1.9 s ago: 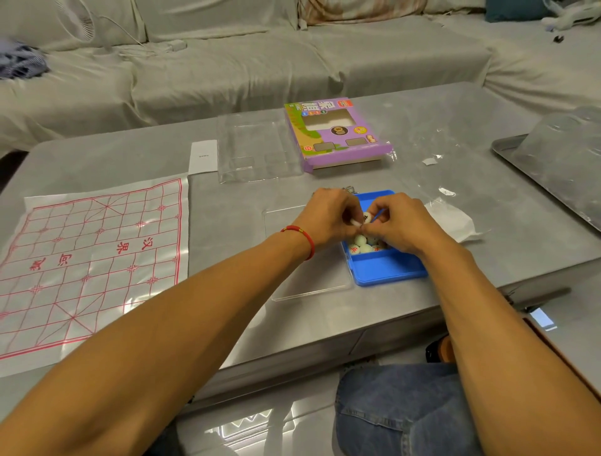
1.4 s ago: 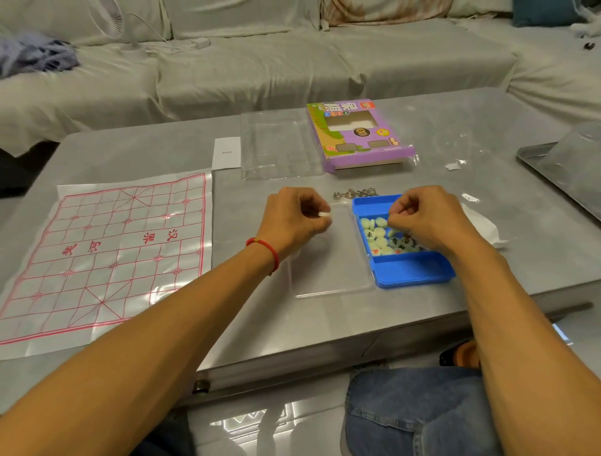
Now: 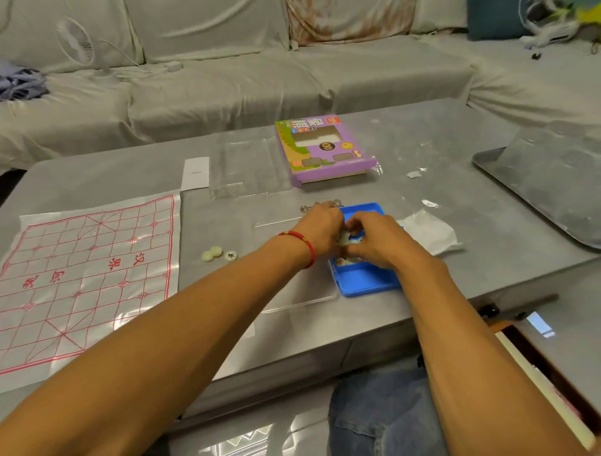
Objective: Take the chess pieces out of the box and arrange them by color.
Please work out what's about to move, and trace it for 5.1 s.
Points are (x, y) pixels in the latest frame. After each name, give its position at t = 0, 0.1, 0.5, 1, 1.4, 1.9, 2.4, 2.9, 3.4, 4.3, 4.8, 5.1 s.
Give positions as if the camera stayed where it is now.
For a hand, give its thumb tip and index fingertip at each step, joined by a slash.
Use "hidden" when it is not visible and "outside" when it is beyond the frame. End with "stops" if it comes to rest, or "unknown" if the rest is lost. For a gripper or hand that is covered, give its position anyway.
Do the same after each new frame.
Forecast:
left hand: (348, 245)/(342, 228) (349, 246)/(342, 229) (341, 246)/(343, 233) (343, 242)/(349, 228) (348, 237)/(347, 233) (304, 232)/(310, 221) (217, 267)/(217, 266) (221, 255)/(219, 246) (344, 245)/(344, 226) (352, 244)/(352, 234) (353, 241)/(353, 239) (349, 239)/(353, 237)
right hand: (342, 251)/(345, 233) (341, 253)/(344, 234) (337, 250)/(350, 234) (352, 248)/(358, 245) (356, 248)/(359, 248) (350, 248)/(354, 245) (253, 243)/(253, 236) (233, 250)/(235, 232) (374, 235)/(374, 224) (365, 247)/(365, 246) (361, 253)/(368, 249) (359, 254)/(366, 248)

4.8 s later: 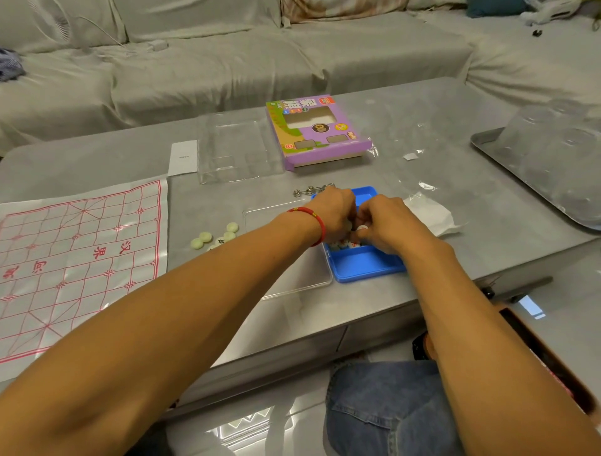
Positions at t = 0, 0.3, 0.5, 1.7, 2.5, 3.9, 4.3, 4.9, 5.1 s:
pale round chess piece: hidden hidden hidden hidden hidden (342, 218) (229, 212) (235, 212) (235, 212)
left hand: (349, 226)/(349, 224) (345, 224)/(349, 222) (344, 222)/(348, 218) (205, 222)/(206, 217) (329, 256)/(320, 230) (290, 268)/(292, 250) (231, 260)/(227, 246) (246, 259)/(239, 244) (301, 255)/(303, 239)
right hand: (357, 238)/(364, 234) (355, 239)/(362, 233) (355, 240)/(361, 233) (210, 229)/(208, 218) (331, 246)/(342, 218) (337, 228)/(331, 220) (222, 222)/(218, 209) (257, 210)/(250, 202) (340, 207)/(335, 203)

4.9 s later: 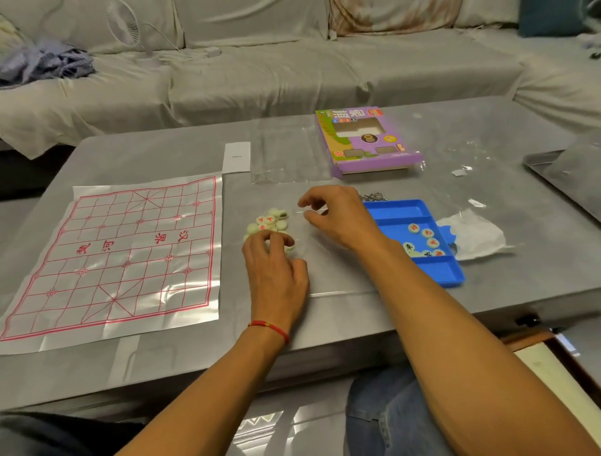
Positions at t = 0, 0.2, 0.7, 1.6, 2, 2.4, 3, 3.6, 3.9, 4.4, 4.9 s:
left hand: (294, 258)/(289, 243) (350, 259)/(352, 244) (388, 252)/(393, 244) (390, 238)/(395, 232) (372, 246)/(377, 237) (283, 239)/(283, 228) (272, 234)/(274, 226) (264, 251)/(259, 237) (293, 247)/(286, 232) (307, 228)/(304, 223) (381, 240)/(373, 236)
right hand: (307, 212)/(301, 204) (388, 217)/(383, 212) (398, 256)/(398, 244) (394, 247)/(398, 240) (383, 254)/(387, 245) (384, 248)/(389, 240) (371, 233)/(365, 222) (275, 230)/(265, 220) (307, 219)/(288, 212) (393, 216)/(381, 209) (412, 238)/(409, 228)

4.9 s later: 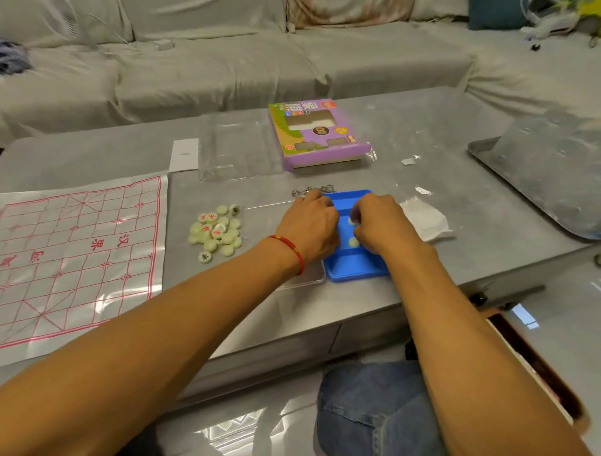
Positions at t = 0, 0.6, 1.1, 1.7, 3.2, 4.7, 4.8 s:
left hand: (331, 231)/(324, 228) (338, 235)/(335, 220) (339, 233)/(337, 220) (338, 235)/(339, 224) (216, 219)/(206, 209) (347, 234)/(347, 223) (346, 234)/(347, 225)
right hand: (362, 228)/(360, 218) (344, 232)/(344, 217) (349, 234)/(346, 226) (357, 234)/(354, 228) (231, 218)/(228, 208) (357, 243)/(356, 228) (351, 246)/(354, 233)

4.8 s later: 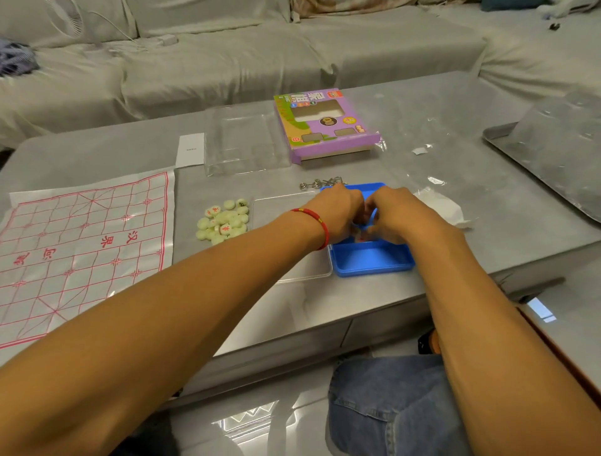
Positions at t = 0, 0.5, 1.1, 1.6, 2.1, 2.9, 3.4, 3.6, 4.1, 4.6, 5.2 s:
blue plastic compartment box: (366, 230) (366, 230) (366, 230) (366, 230) (366, 230) (366, 230) (368, 222) (351, 221) (346, 195) stops
clear plastic box lid: (291, 238) (291, 238) (291, 238) (291, 238) (291, 238) (390, 214) (367, 219) (350, 218) (346, 192) stops
left hand: (357, 226)/(358, 217) (355, 224)/(357, 219) (351, 208)/(354, 203) (219, 214)/(210, 206) (253, 252)/(248, 239) (402, 215)/(397, 177) (380, 269)/(383, 242) (352, 265)/(352, 244) (346, 235)/(348, 215) (206, 246)/(202, 227) (219, 220)/(219, 203)
right hand: (362, 239)/(366, 225) (350, 239)/(363, 227) (361, 216)/(366, 208) (239, 215)/(236, 206) (290, 212)/(289, 199) (451, 180)/(422, 180) (382, 226)/(378, 224) (360, 228)/(356, 219) (362, 207)/(359, 189) (237, 226)/(227, 206) (249, 207)/(245, 200)

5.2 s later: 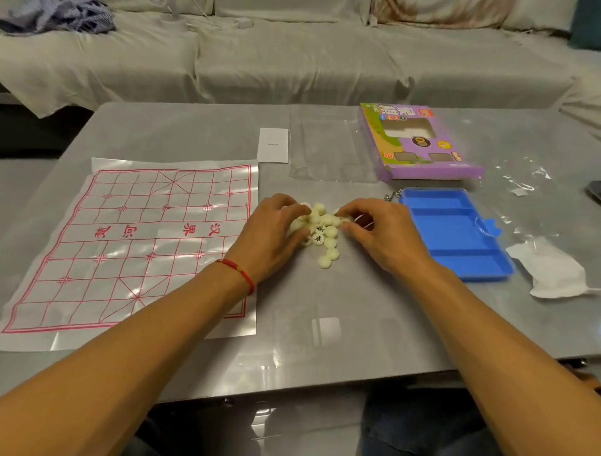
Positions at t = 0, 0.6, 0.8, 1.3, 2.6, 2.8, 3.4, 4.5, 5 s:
round chess piece with red character: hidden (323, 283) (328, 285) (341, 285) stops
round chess piece with red character: hidden (330, 279) (334, 280) (304, 278) hidden hidden (302, 279) hidden hidden
round chess piece with black character: hidden (319, 239) (319, 239) (319, 239) (319, 239) (375, 256) (381, 249) hidden hidden
round chess piece with black character: hidden (306, 241) (306, 241) (306, 241) (349, 256) (353, 254) (363, 248) hidden hidden
pale round chess piece: hidden hidden hidden hidden hidden hidden hidden (313, 256) (373, 252)
pale round chess piece: hidden hidden hidden hidden hidden hidden hidden (332, 260) (384, 248)
left hand: (311, 229)/(310, 209) (332, 294)/(326, 270) (334, 290)/(328, 280) (315, 277)/(304, 267) (353, 245)/(345, 248) (369, 248)/(372, 237) (325, 232)/(320, 226) (316, 257)/(316, 244) (366, 254)/(376, 240)
right hand: (345, 221)/(340, 213) (326, 286)/(324, 267) (337, 277)/(333, 260) (344, 270)/(341, 253) (369, 238)/(370, 239) (367, 255)/(374, 251) (371, 218)/(368, 220) (331, 258)/(324, 249) (389, 245)/(377, 238)

